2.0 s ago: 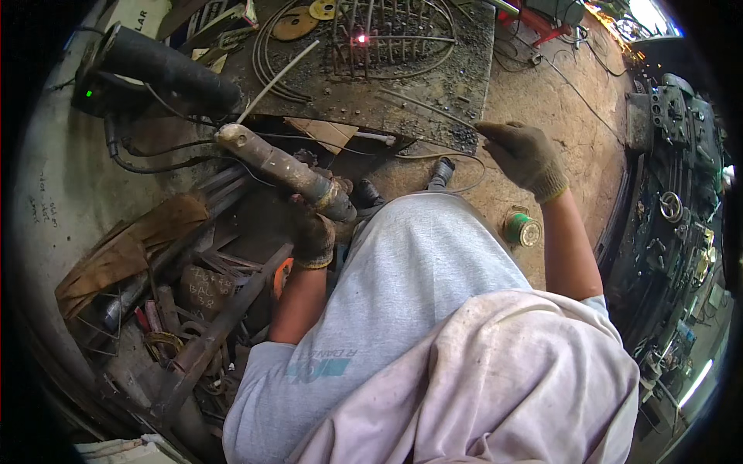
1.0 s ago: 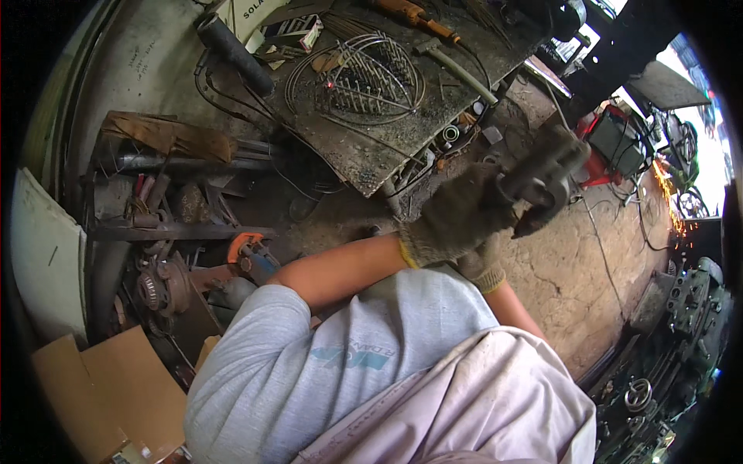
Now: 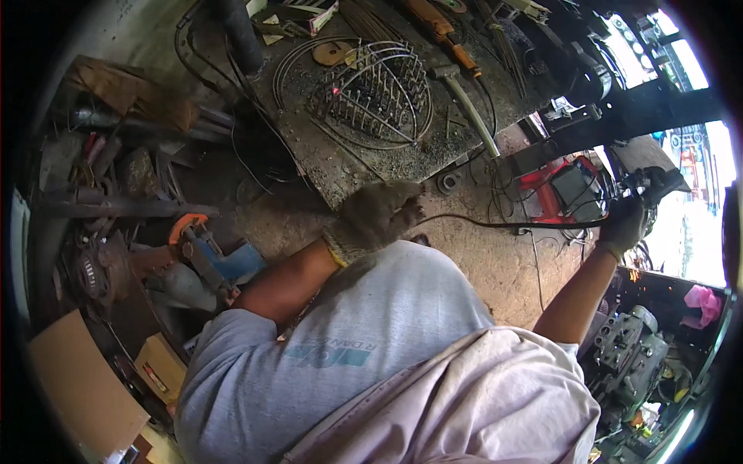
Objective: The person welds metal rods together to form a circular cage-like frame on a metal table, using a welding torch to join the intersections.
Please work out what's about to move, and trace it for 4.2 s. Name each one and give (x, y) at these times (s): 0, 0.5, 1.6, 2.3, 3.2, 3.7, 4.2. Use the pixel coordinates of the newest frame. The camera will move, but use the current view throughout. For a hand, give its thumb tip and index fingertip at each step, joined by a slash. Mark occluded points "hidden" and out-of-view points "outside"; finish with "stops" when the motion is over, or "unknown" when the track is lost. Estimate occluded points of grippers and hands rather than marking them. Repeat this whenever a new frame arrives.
welding electrode holder: (644, 195) (636, 137) (604, 106) stops
left hand: (418, 212)/(419, 193) (372, 176)/(358, 158) (364, 161)/(344, 157) (641, 224)/(645, 198) (627, 252)/(640, 215) (306, 87)/(294, 91) (269, 83)/(257, 81)
right hand: (631, 196)/(630, 193) (616, 138)/(614, 134) (588, 114)/(576, 106) (513, 203)/(513, 202) (485, 191)/(485, 191) (511, 110)/(509, 103) (486, 96)/(482, 93)

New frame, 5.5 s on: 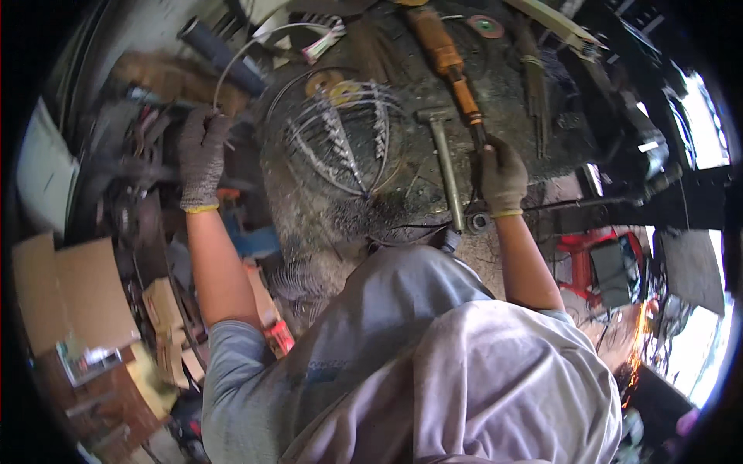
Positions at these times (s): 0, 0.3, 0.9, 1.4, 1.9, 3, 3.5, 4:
metal-handled hammer: (446, 166) (446, 166) (445, 157) (514, 140) hidden (513, 142) stops
curved metal rod: (262, 37) (314, 112) (331, 123) (334, 121) (323, 133) (329, 108) stops
left hand: (224, 119)/(221, 117) (283, 177)/(273, 166) (294, 176)/(283, 172) (297, 181)/(289, 175) (288, 192)/(275, 185) (288, 168)/(279, 160) (288, 174)/(280, 161) (294, 175)/(285, 165)
right hand: (486, 147)/(487, 139) (442, 135)/(447, 111) (442, 177)/(450, 140) (512, 150)/(517, 130) (467, 139)/(469, 117) (411, 119)/(413, 112) stops

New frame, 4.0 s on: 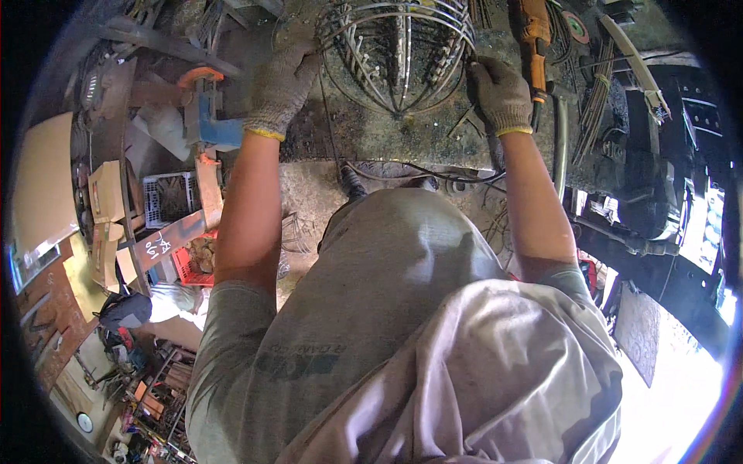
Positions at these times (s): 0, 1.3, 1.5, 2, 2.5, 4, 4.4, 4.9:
left hand: (317, 61)/(309, 47) (316, 102)/(297, 86) (312, 91)/(294, 77) (309, 47)/(299, 34) (307, 44)/(300, 31) (319, 49)/(312, 36) stops

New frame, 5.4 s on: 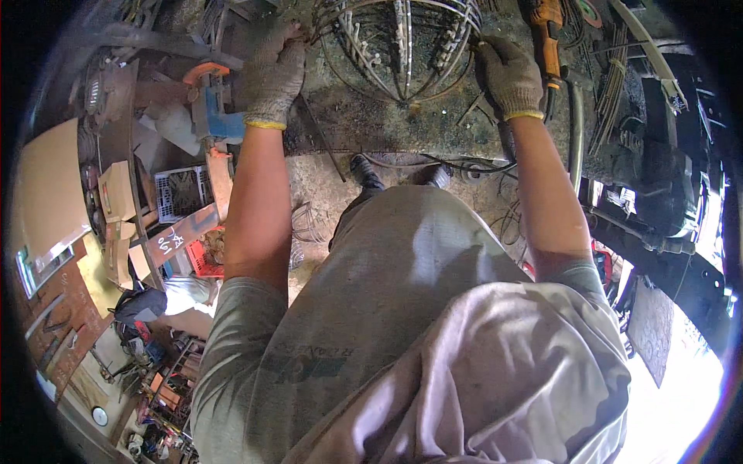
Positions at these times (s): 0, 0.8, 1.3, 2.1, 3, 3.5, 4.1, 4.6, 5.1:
left hand: (303, 42)/(297, 25) (316, 40)/(306, 30) (308, 38)/(297, 23) (300, 44)/(290, 33) (309, 45)/(301, 29) (301, 40)/(293, 28) (369, 6)/outside stops
right hand: (483, 45)/(486, 39) (481, 45)/(483, 38) (515, 37)/(512, 24) (476, 48)/(479, 40) (484, 46)/(489, 41) (481, 46)/(485, 40) (482, 47)/(484, 40) (482, 49)/(484, 44) (495, 59)/(499, 44)

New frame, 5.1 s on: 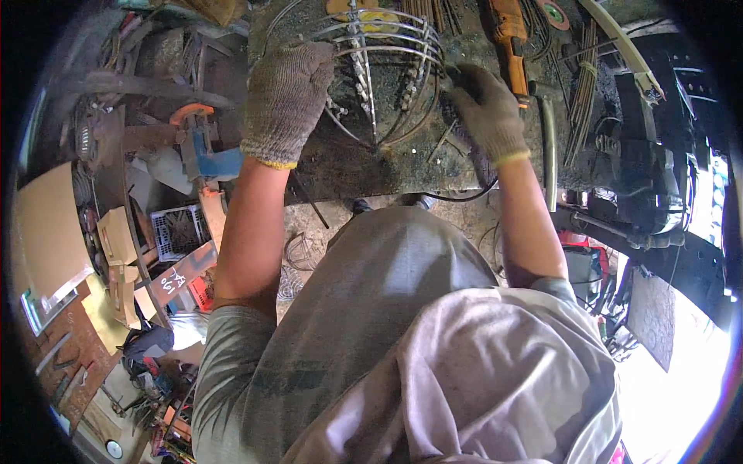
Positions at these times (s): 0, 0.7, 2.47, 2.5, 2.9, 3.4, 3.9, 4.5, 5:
welding electrode holder: (642, 239) (647, 241) (677, 267) (682, 261) (701, 159) (616, 57) (593, 45) (551, 45) (534, 37)
curved metal rod: (367, 49) (380, 40) (382, 43) (384, 43) (383, 43) (373, 46) stops
left hand: (327, 60)/(326, 48) (311, 61)/(310, 52) (328, 56)/(323, 45) (330, 56)/(326, 45) (333, 54)/(331, 48) (331, 56)/(331, 43) (329, 59)/(331, 46) (327, 64)/(326, 49) (325, 64)/(330, 47)
right hand: (461, 88)/(464, 71) (617, 225)/(620, 245) (662, 281)/(664, 261) (664, 277)/(667, 254) (674, 179)/(679, 156) (606, 97)/(606, 80) (591, 79)/(592, 58) (551, 72)/(551, 44) (546, 76)/(548, 48)

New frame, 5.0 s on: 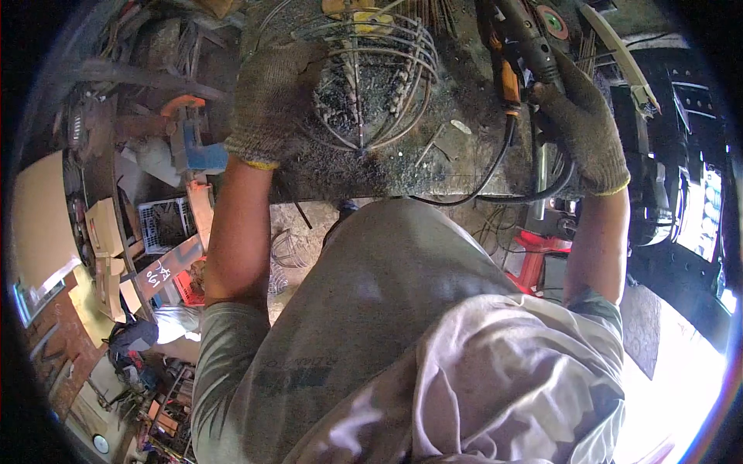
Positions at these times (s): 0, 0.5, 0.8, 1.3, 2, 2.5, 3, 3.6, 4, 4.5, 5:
welding electrode holder: (529, 46) (512, 41) (505, 41) (503, 40) (503, 43) (505, 48) stops
left hand: (316, 64)/(321, 47) (314, 67)/(322, 48) (314, 69)/(322, 49) (315, 65)/(322, 49) (316, 65)/(322, 47) (309, 71)/(314, 49) (311, 76)/(313, 55) (318, 62)/(316, 49) (314, 65)/(319, 48) (281, 69)/(275, 50) (314, 67)/(309, 48)
right hand: (539, 86)/(543, 57) (523, 87)/(530, 51) (517, 91)/(523, 55) (515, 92)/(521, 54) (516, 92)/(522, 52) (520, 93)/(516, 66) (528, 91)/(528, 63) (518, 94)/(522, 55) (512, 95)/(518, 55) (523, 100)/(524, 70) (527, 94)/(537, 63)

